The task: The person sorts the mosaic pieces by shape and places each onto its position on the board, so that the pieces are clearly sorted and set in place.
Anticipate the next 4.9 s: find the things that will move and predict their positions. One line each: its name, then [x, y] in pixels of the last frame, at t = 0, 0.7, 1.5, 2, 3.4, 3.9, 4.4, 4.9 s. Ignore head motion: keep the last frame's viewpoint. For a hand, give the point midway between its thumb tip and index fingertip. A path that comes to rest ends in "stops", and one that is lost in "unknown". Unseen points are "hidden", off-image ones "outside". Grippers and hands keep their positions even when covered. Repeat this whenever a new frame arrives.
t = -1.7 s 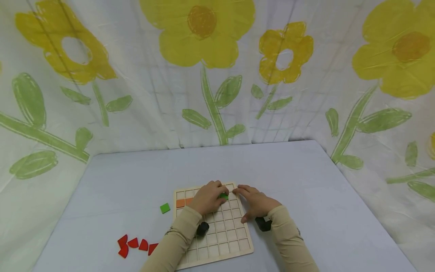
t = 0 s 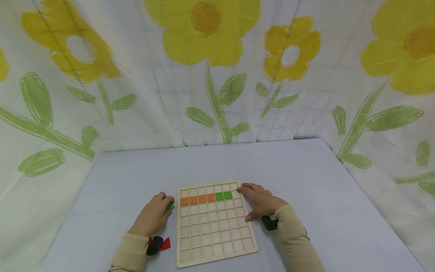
green square tile: [170, 206] [179, 197] [218, 190] [234, 194] stops
left hand: [170, 207] [180, 197] [219, 191] [234, 195] [233, 193] [165, 214] [132, 233] [126, 233]

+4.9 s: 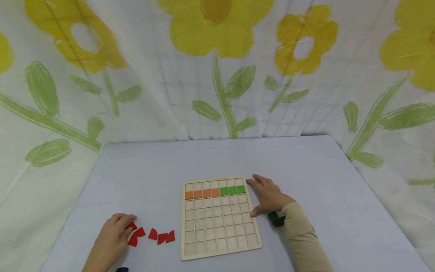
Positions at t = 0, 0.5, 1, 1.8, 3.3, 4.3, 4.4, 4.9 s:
red quarter-circle tile: [132, 227] [133, 223] [152, 210] [186, 206] [190, 203] stops
left hand: [131, 227] [133, 226] [153, 211] [187, 207] [188, 203] [136, 238] [136, 239] [132, 242]

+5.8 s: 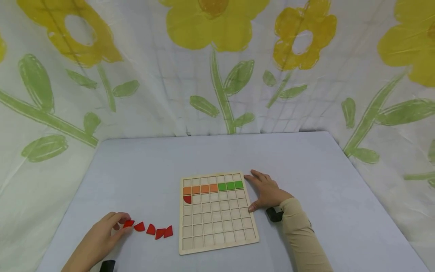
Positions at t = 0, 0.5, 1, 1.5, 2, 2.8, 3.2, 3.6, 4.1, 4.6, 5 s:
red quarter-circle tile: [128, 224] [164, 199] [192, 199] [195, 200] stops
red quarter-circle tile: [139, 227] [139, 227] [139, 227] [139, 227] [139, 227] [139, 227] [139, 227] [139, 227] [141, 228] [139, 223] [159, 211]
left hand: [129, 226] [163, 201] [193, 201] [193, 199] [194, 197] [176, 202] [138, 220] [139, 230] [139, 231] [139, 224] [162, 213]

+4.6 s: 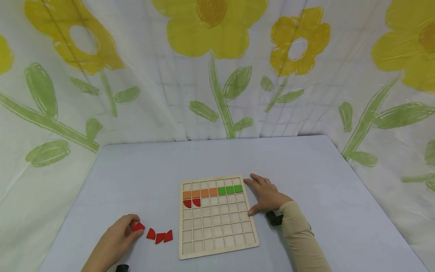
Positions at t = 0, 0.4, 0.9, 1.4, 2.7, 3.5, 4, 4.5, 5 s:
red quarter-circle tile: [139, 227] [159, 214] [195, 205] [206, 202] stops
left hand: [139, 228] [162, 216] [196, 206] [207, 204] [204, 197] [149, 236] [148, 241] stops

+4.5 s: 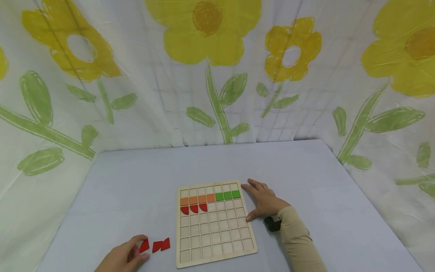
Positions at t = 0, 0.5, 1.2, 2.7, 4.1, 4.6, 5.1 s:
red quarter-circle tile: [145, 246] [144, 247] [140, 247] [211, 209] [213, 206] stops
left hand: [146, 249] [146, 252] [141, 250] [211, 210] [201, 199] [164, 234] [154, 249]

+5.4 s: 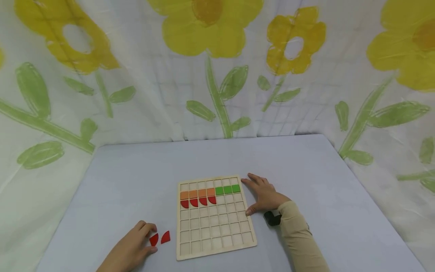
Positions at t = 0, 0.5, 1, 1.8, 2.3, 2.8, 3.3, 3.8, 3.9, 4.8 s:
red quarter-circle tile: [154, 240] [154, 237] [155, 225] [202, 200] [217, 202] [218, 200] [220, 199] stops
left hand: [155, 242] [153, 239] [154, 227] [202, 199] [217, 201] [216, 201] [219, 200] [219, 191] [217, 188] [166, 234]

